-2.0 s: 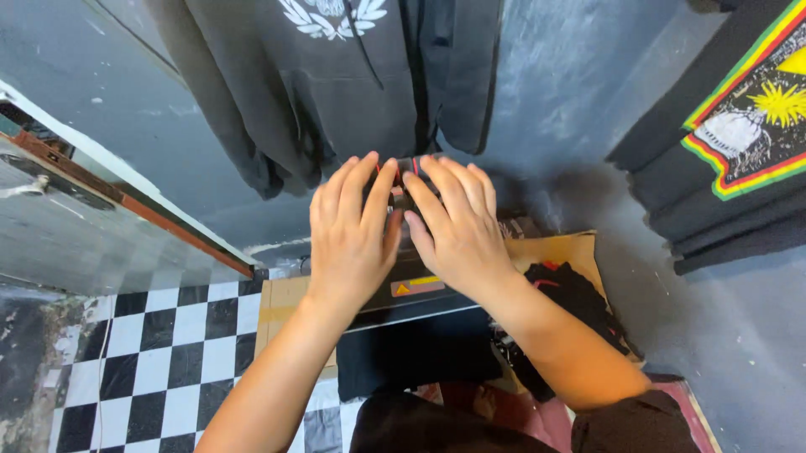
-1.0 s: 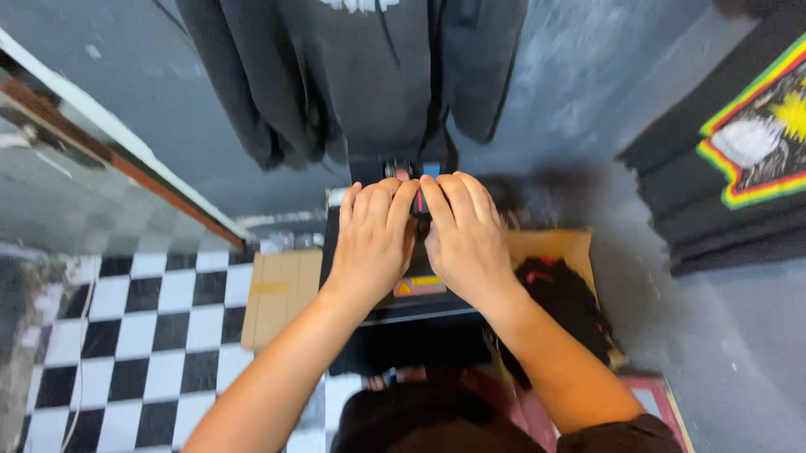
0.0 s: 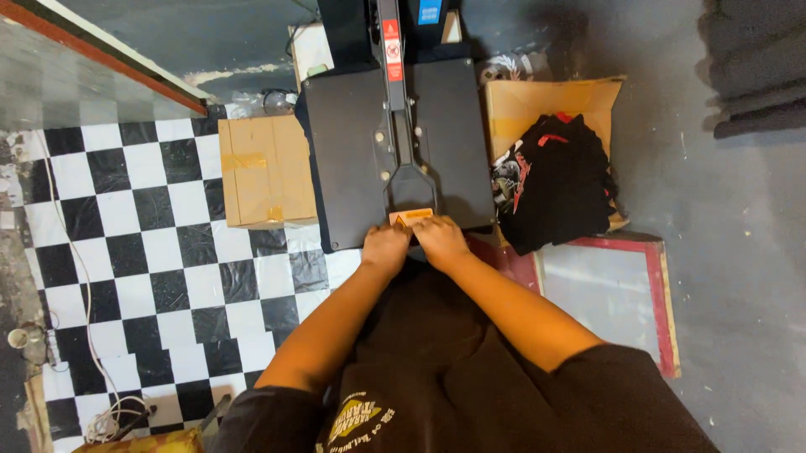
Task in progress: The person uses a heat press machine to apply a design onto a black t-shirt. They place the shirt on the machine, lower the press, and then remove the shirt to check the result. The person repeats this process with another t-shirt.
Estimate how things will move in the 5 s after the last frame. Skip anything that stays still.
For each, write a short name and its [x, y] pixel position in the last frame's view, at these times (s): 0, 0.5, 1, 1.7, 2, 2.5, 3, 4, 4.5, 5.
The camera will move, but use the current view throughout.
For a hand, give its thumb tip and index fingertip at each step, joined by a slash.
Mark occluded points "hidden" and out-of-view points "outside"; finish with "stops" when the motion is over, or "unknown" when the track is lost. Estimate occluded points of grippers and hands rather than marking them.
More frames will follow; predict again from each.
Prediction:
black heat press lid with lever handle: [401, 151] [399, 149] [399, 153] [401, 156] [400, 155] [398, 158] [400, 146] [384, 120] [368, 147] [368, 147]
left hand: [401, 238]/[404, 232] [401, 241]/[404, 230] [404, 244]/[404, 232] [403, 246]/[404, 233] [400, 243]/[403, 232] [401, 252]/[403, 236] [407, 254]/[406, 235] [366, 12]/outside [349, 182]/[305, 123] [375, 246]/[376, 233]
right hand: [426, 239]/[418, 230] [424, 233]/[417, 225] [424, 234]/[417, 229] [422, 234]/[417, 228] [425, 236]/[418, 231] [423, 239]/[418, 234] [437, 249]/[434, 237] [412, 3]/outside [431, 169]/[435, 129] [387, 242]/[380, 229]

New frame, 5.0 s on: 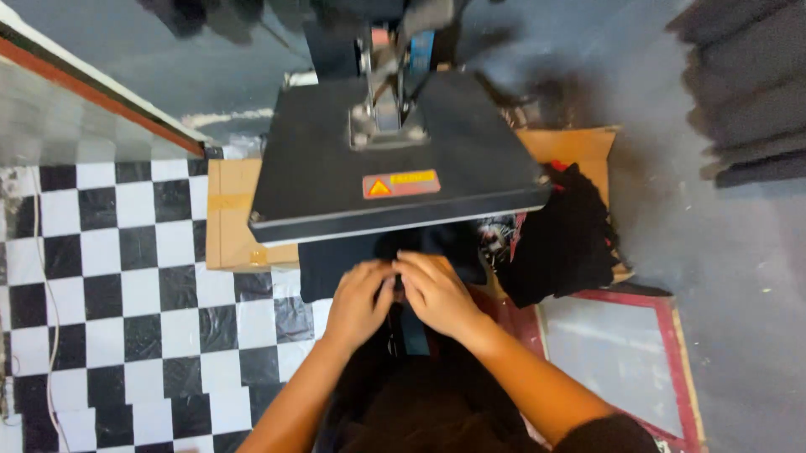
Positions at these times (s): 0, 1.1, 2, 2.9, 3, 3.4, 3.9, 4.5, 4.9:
black t-shirt with white SATU NYALI WANI print: [384, 247] [381, 231] [382, 254] [384, 306] [385, 299] stops
left hand: [391, 284]/[393, 270] [310, 295]/[294, 288] [303, 312]/[288, 309] [374, 299]/[359, 273] [382, 298]/[363, 267] stops
right hand: [405, 280]/[398, 265] [469, 274]/[483, 267] [470, 297]/[479, 292] [416, 305]/[428, 279] [413, 306]/[425, 277] [414, 306]/[423, 272] [414, 306]/[426, 277] [414, 306]/[429, 277] [414, 307]/[432, 271]

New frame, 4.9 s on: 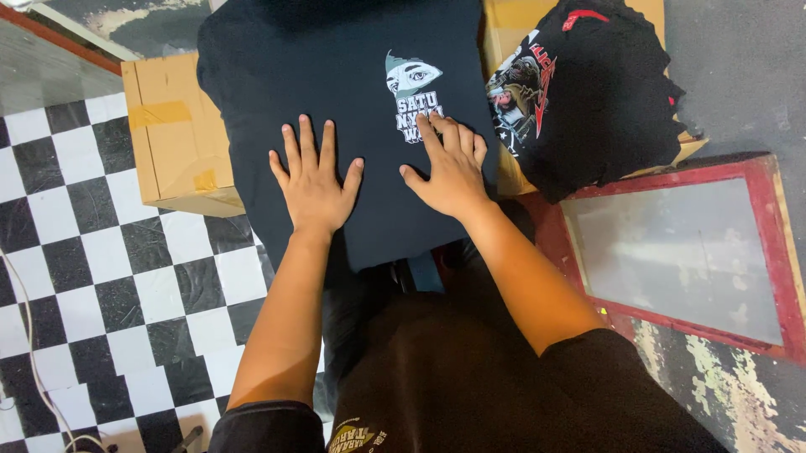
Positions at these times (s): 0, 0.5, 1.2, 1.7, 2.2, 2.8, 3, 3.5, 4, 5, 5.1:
left hand: [359, 161]/[327, 122] [359, 162]/[327, 124] [347, 172]/[323, 136] [334, 186]/[308, 151] [316, 174]/[281, 148] [378, 179]/[359, 142] [378, 179]/[359, 143] [343, 212]/[318, 177] [375, 203]/[357, 166] [296, 245]/[254, 222] [291, 256]/[257, 238]
right hand: [405, 172]/[422, 118] [406, 174]/[422, 129] [418, 168]/[431, 127] [371, 180]/[374, 134] [418, 161]/[439, 119] [387, 153]/[392, 112] [398, 150]/[405, 108] [454, 188]/[461, 155] [378, 155]/[381, 112] [476, 219]/[496, 193] [476, 233]/[499, 193]

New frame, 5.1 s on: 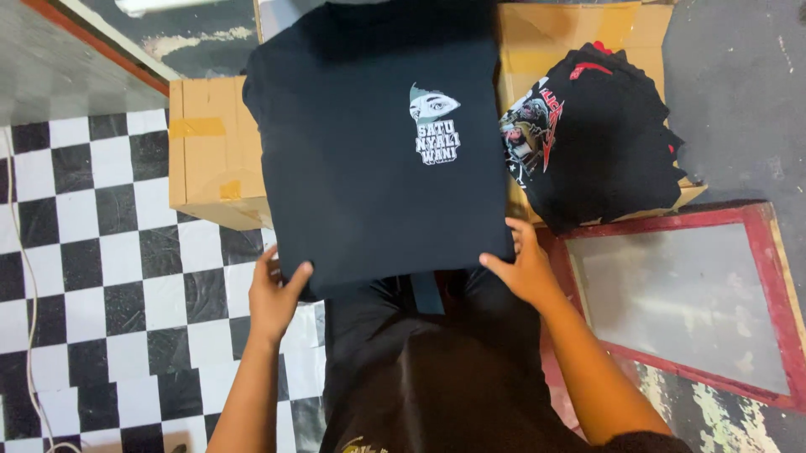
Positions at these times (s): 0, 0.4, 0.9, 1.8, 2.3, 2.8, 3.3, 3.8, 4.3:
black t-shirt with white SATU NYALI WANI print: [380, 148] [376, 138] [374, 72] [369, 73] [379, 62] [369, 19] stops
left hand: [306, 264]/[274, 245] [313, 278]/[272, 245] [314, 201]/[271, 171] [312, 200]/[271, 172] [318, 198]/[273, 166] [360, 165]/[341, 129] [358, 166]/[329, 131] [362, 72]/[338, 67] unknown
right hand: [485, 255]/[509, 219] [490, 252]/[511, 211] [485, 171]/[506, 133] [484, 173]/[504, 139] [486, 174]/[516, 129] [429, 156]/[443, 118] [430, 155]/[431, 117] [437, 66]/[433, 30] unknown

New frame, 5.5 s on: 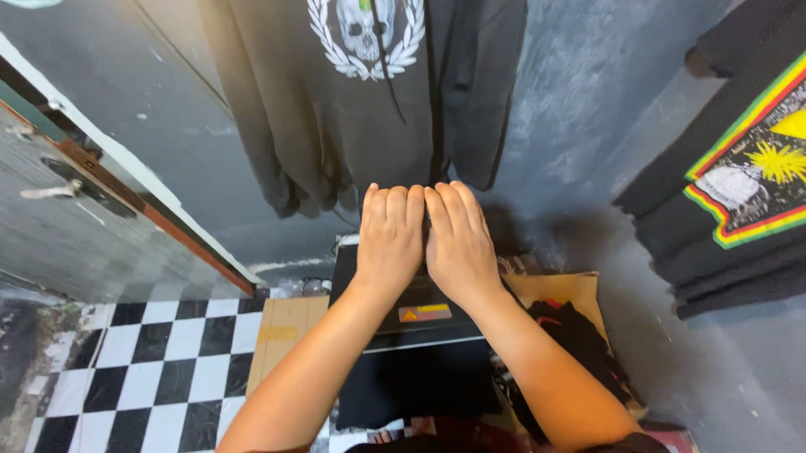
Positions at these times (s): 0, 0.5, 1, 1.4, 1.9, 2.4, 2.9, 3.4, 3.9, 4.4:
black heat press lid with lever handle: [419, 277] [420, 304] [420, 314] [419, 309] [420, 309] [420, 312] [419, 314] [418, 312] [417, 313] [423, 302]
left hand: [419, 214]/[419, 185] [421, 386]/[427, 364] [417, 400]/[417, 400] [417, 397]/[416, 395] [420, 399]/[418, 388] [417, 399]/[418, 390] [426, 405]/[419, 387] [415, 400]/[419, 385] [426, 411]/[421, 393] [432, 393]/[431, 363]
right hand: [434, 226]/[430, 190] [455, 388]/[442, 370] [441, 397]/[435, 393] [439, 392]/[434, 387] [438, 392]/[434, 388] [441, 394]/[437, 391] [438, 396]/[434, 393] [439, 392]/[429, 384] [439, 410]/[435, 395] [454, 390]/[453, 369]

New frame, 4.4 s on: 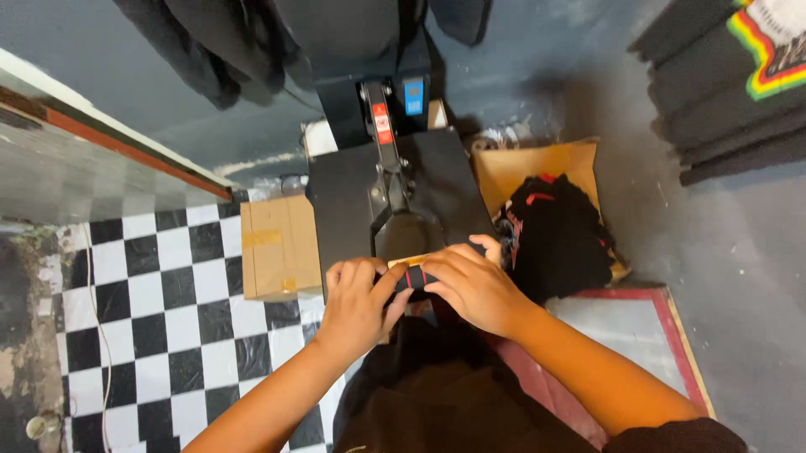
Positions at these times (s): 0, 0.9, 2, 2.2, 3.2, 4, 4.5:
black heat press lid with lever handle: [398, 204] [392, 190] [386, 172] stops
left hand: [407, 295]/[402, 266] [370, 122]/[344, 91] [387, 294]/[391, 290] [384, 280]/[383, 275] [320, 311]/[303, 301] [320, 307]/[314, 306] [324, 305]/[316, 304]
right hand: [429, 289]/[426, 269] [392, 114]/[406, 78] [403, 297]/[400, 276] [394, 290]/[388, 269] [463, 289]/[479, 275] stops

